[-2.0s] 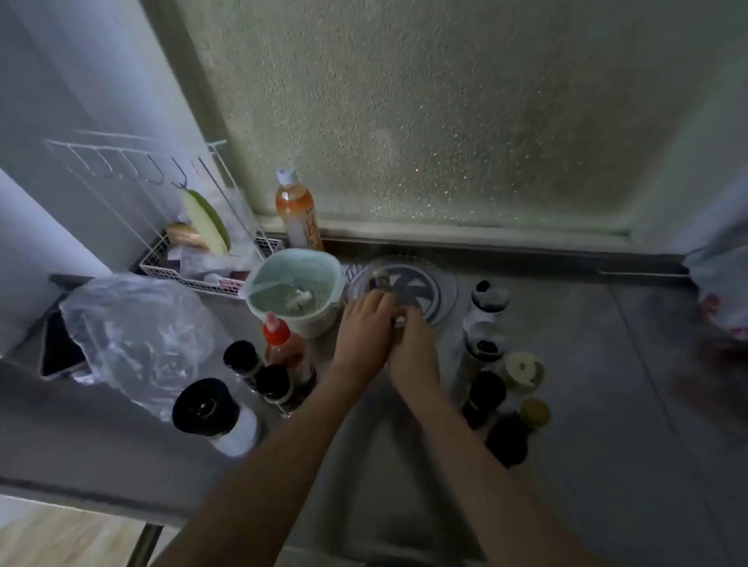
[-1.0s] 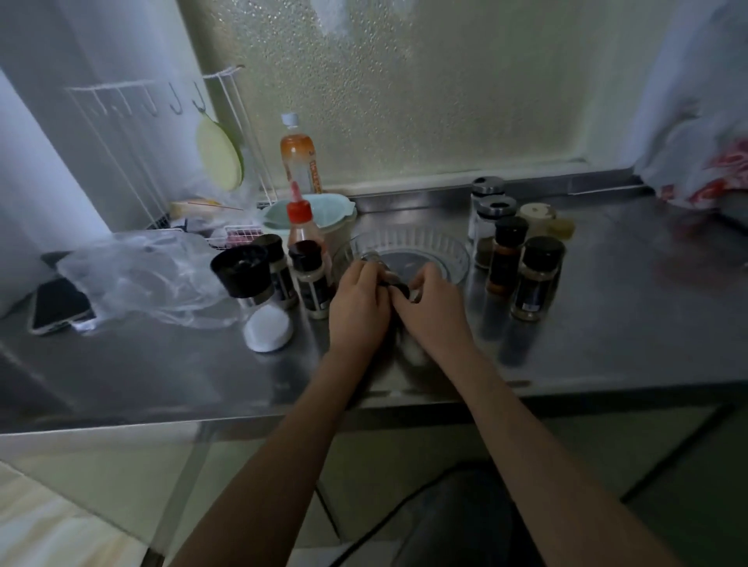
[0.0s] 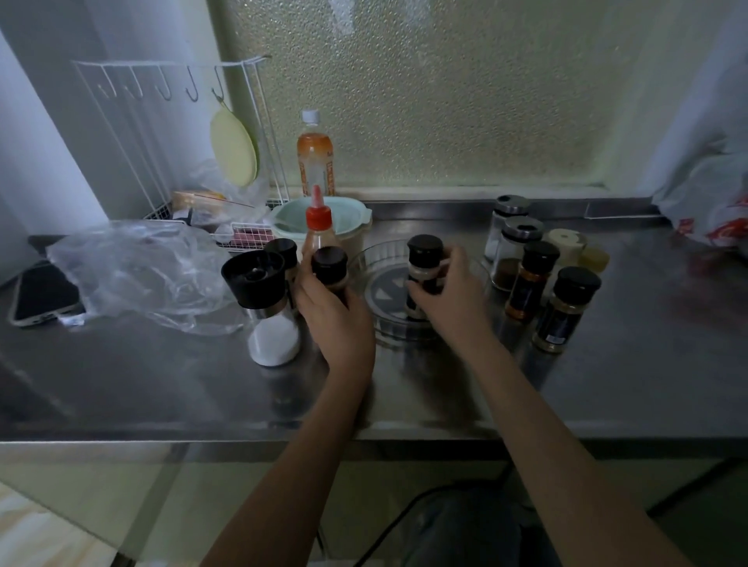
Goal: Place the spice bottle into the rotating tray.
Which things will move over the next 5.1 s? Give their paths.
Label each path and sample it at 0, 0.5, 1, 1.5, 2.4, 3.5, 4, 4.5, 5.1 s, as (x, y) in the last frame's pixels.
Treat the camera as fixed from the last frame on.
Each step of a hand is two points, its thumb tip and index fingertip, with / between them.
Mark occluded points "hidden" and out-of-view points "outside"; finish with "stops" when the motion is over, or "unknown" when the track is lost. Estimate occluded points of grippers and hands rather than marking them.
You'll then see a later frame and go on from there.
black-capped pale spice bottle: (423, 276) (414, 232) stops
black-capped pale spice bottle: (332, 281) (390, 254) (405, 208) stops
black-capped brown spice bottle: (565, 310) (565, 310) (566, 297) (495, 267) (454, 281) (416, 276) stops
black-capped pale spice bottle: (284, 267) (284, 267) (284, 267) (284, 267) (284, 267) (280, 271) (277, 258) (330, 247) (369, 262)
black-topped glass salt grinder: (265, 306) (265, 306) (265, 306) (256, 303) (365, 228) (381, 265) stops
yellow-capped dark oil bottle: (591, 262) (591, 262) (591, 262) (591, 262) (591, 262) (578, 280) (585, 280) (450, 258) (434, 257)
left hand: (345, 286)/(306, 255) (406, 258)/(363, 212) (384, 274)/(366, 226) (313, 295)/(241, 268) (395, 239)/(358, 209) (331, 262)/(269, 259) (300, 265)/(275, 260) (360, 261)/(325, 252) (389, 277)/(363, 254)
right hand: (404, 281)/(432, 257) (506, 283)/(517, 268) (535, 300)/(603, 279) (473, 280)/(523, 247) (438, 282)/(465, 280) (547, 274)/(611, 266) (561, 279)/(592, 276) (453, 276)/(454, 268) (447, 285)/(443, 298)

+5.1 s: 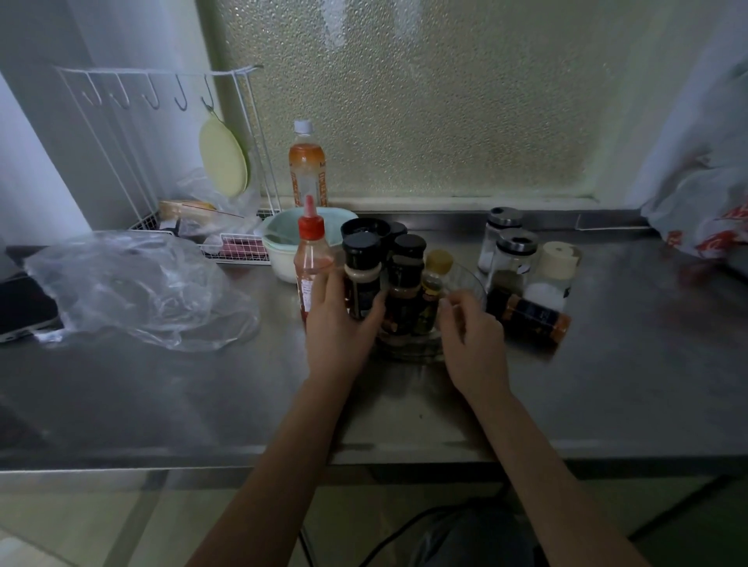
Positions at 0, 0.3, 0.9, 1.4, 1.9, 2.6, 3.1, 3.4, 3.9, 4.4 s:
black-capped brown spice bottle: (402, 297) (402, 297) (419, 308) (412, 299) (412, 299) (412, 299) (412, 299) (431, 306) (385, 266) (363, 265)
black-capped pale spice bottle: (362, 276) (368, 276) (389, 282) (404, 227) stops
red-nozzle sauce squeeze bottle: (312, 263) (312, 263) (312, 263) (315, 261) (294, 246) (369, 261) (361, 262) (397, 206) stops
cream-capped salt shaker: (552, 276) (552, 276) (552, 276) (557, 269) (581, 255) (454, 286) (444, 280) stops
left hand: (383, 291)/(356, 268) (382, 296)/(357, 260) (390, 303)/(370, 285) (325, 290)/(296, 275) (327, 260)/(298, 252) (389, 288)/(365, 277) (375, 277)/(340, 254) (455, 344)/(435, 295) (393, 277)/(367, 256) (362, 275)/(342, 257)
right hand: (442, 299)/(438, 312) (441, 302)/(437, 320) (437, 311)/(432, 316) (533, 269)/(571, 251) (547, 260)/(595, 244) (447, 286)/(464, 267) (533, 211)/(545, 203) (484, 224)/(503, 196) (472, 226)/(489, 212) (467, 212)/(499, 166)

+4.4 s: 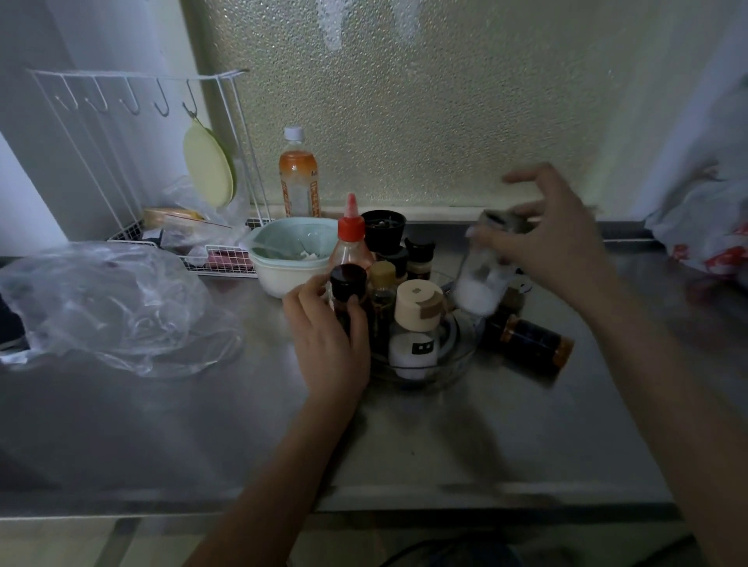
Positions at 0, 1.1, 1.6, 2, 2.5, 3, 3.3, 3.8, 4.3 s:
black-capped pale spice bottle: hidden (475, 308) (408, 269) (391, 269) stops
black-capped brown spice bottle: (348, 295) (430, 241) stops
black-topped glass salt grinder: (383, 233) (383, 233) (383, 233) (383, 233) (383, 233) (383, 233) (383, 233) (383, 233) (466, 290)
cream-capped salt shaker: (416, 329) (362, 301) (372, 250) stops
steel-lidded glass jar of white seasoning: (487, 264) (412, 330) (395, 325) (393, 322) (377, 313) (372, 315) (363, 309) (344, 285) (344, 285)
steel-lidded glass jar of brown seasoning: (513, 297) (513, 297) (513, 297) (513, 297) (515, 278) (438, 314) (414, 334) (379, 316) (358, 307)
left hand: (351, 297)/(330, 277) (374, 305)/(345, 276) (414, 320)/(360, 273) (424, 331)/(370, 281) (402, 324)/(359, 274) (391, 320)/(348, 271) (379, 314)/(339, 265) (398, 323)/(367, 307) (444, 363)/(425, 363)
right hand: (466, 231)/(500, 181) (444, 311)/(454, 274) (415, 278)/(408, 250) (513, 251)/(571, 222) (496, 276)/(523, 260) (415, 312)/(438, 275) (399, 333)/(424, 293) (412, 351)/(415, 323) (439, 296)/(468, 276)

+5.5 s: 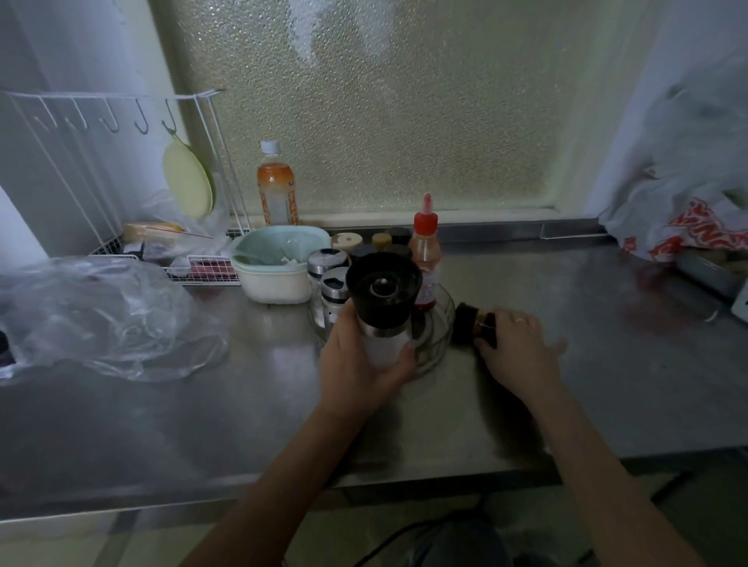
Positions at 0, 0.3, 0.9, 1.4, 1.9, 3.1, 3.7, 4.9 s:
black-capped pale spice bottle: (392, 275) (392, 275) (392, 275) (392, 275) hidden (359, 232) (369, 256) hidden
black-capped orange spice bottle: (489, 329) (487, 281) hidden hidden (356, 314) stops
black-topped glass salt grinder: (385, 312) (379, 307) (397, 310) (400, 298) (377, 303) (329, 288) (327, 282) (334, 290)
left hand: (412, 339)/(368, 299) (405, 333)/(364, 295) (419, 339)/(375, 287) (369, 326)/(364, 333) (375, 331)/(371, 350) (355, 302)/(324, 288) (338, 322)/(334, 308) (401, 328)/(365, 318)
right hand: (482, 333)/(493, 317) (465, 284)/(491, 270) (402, 317)/(403, 287) (382, 303)/(403, 270) (368, 317)/(389, 286) (355, 239)/(345, 210) (371, 247)/(358, 222) (379, 210)/(350, 199)

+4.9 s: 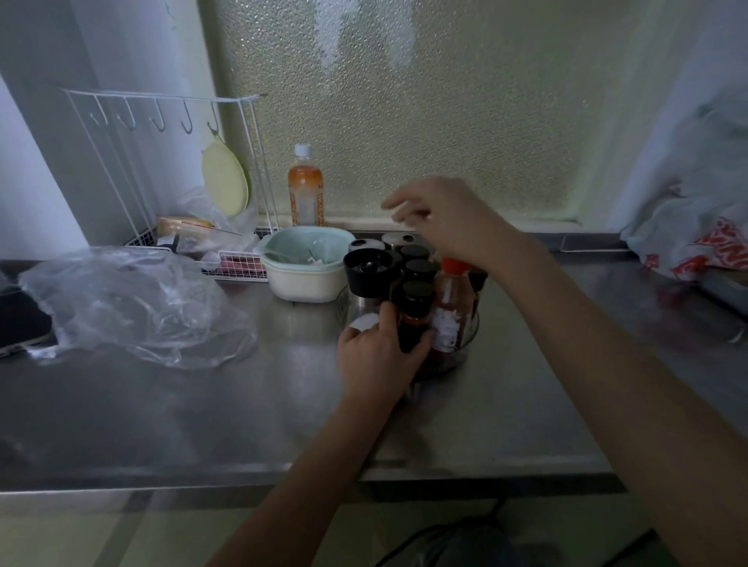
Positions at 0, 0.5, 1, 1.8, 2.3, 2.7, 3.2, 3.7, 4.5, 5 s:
black-capped pale spice bottle: hidden (392, 262) (389, 258) (390, 224) (381, 280) (389, 318) (393, 307) (368, 295) stops
black-capped brown spice bottle: (476, 284) (476, 284) (476, 284) (476, 284) (476, 284) (476, 284) (476, 284) (476, 284) (515, 247) (419, 324)
black-topped glass salt grinder: (369, 290) (365, 285) (348, 279) (356, 266) (355, 284) (365, 258) stops
red-nozzle sauce squeeze bottle: (450, 306) (438, 310) (435, 307) (435, 307) (435, 307) (435, 307) (462, 292) (425, 311) (379, 298) (383, 328)
left hand: (428, 331)/(392, 320) (381, 303)/(350, 293) (374, 294)/(354, 273) (379, 284)/(354, 269) (385, 324)/(342, 297) (401, 334)/(377, 321) (403, 333)/(378, 347) (451, 358)/(414, 313) (410, 328)/(372, 304) (381, 373)/(403, 344)
right hand: (414, 216)/(386, 204) (450, 241)/(441, 227) (389, 270)/(377, 245) (383, 210)/(378, 185) (370, 264)/(369, 226) (393, 278)/(403, 254) (453, 272)/(468, 262) (417, 288)/(435, 278) (503, 240)/(533, 225) (405, 334)/(413, 308)

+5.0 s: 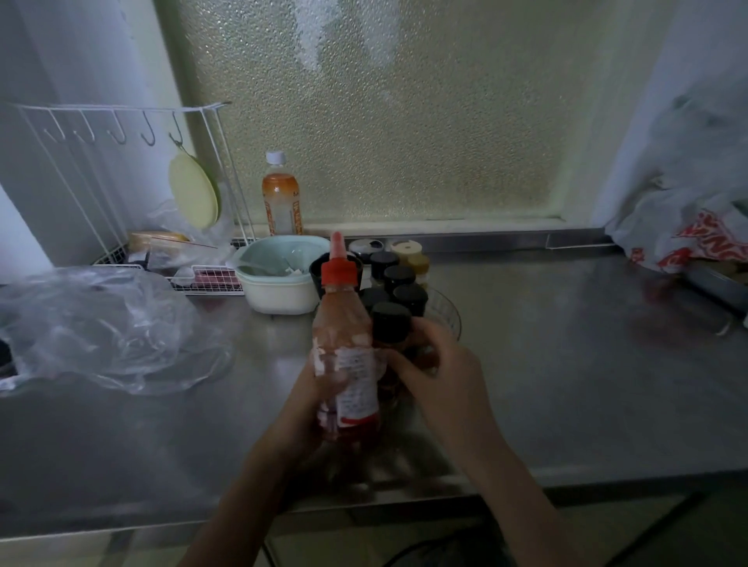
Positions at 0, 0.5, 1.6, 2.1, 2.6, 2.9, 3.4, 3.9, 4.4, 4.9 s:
black-capped brown spice bottle: (390, 339) (376, 320) (349, 350) (351, 350) (352, 352) (351, 354) (316, 350) (322, 329) (328, 333) (330, 334)
red-nozzle sauce squeeze bottle: (344, 351) (324, 338) (476, 275) (434, 292) (425, 292) (415, 302) stops
left hand: (346, 397)/(377, 360) (328, 368)/(363, 340) (384, 384)/(380, 363) (382, 382)/(379, 356) (380, 382)/(382, 359) (369, 385)/(379, 357) (344, 361)/(304, 307) (358, 337)/(317, 310) stops
right hand: (379, 349)/(386, 321) (443, 377)/(431, 367) (457, 286)/(490, 265) (431, 304)/(437, 277) (423, 307)/(445, 280) (431, 308)/(469, 274) (350, 275)/(366, 263) (361, 248)/(363, 229) (354, 255)/(361, 253) (371, 339)/(400, 286)

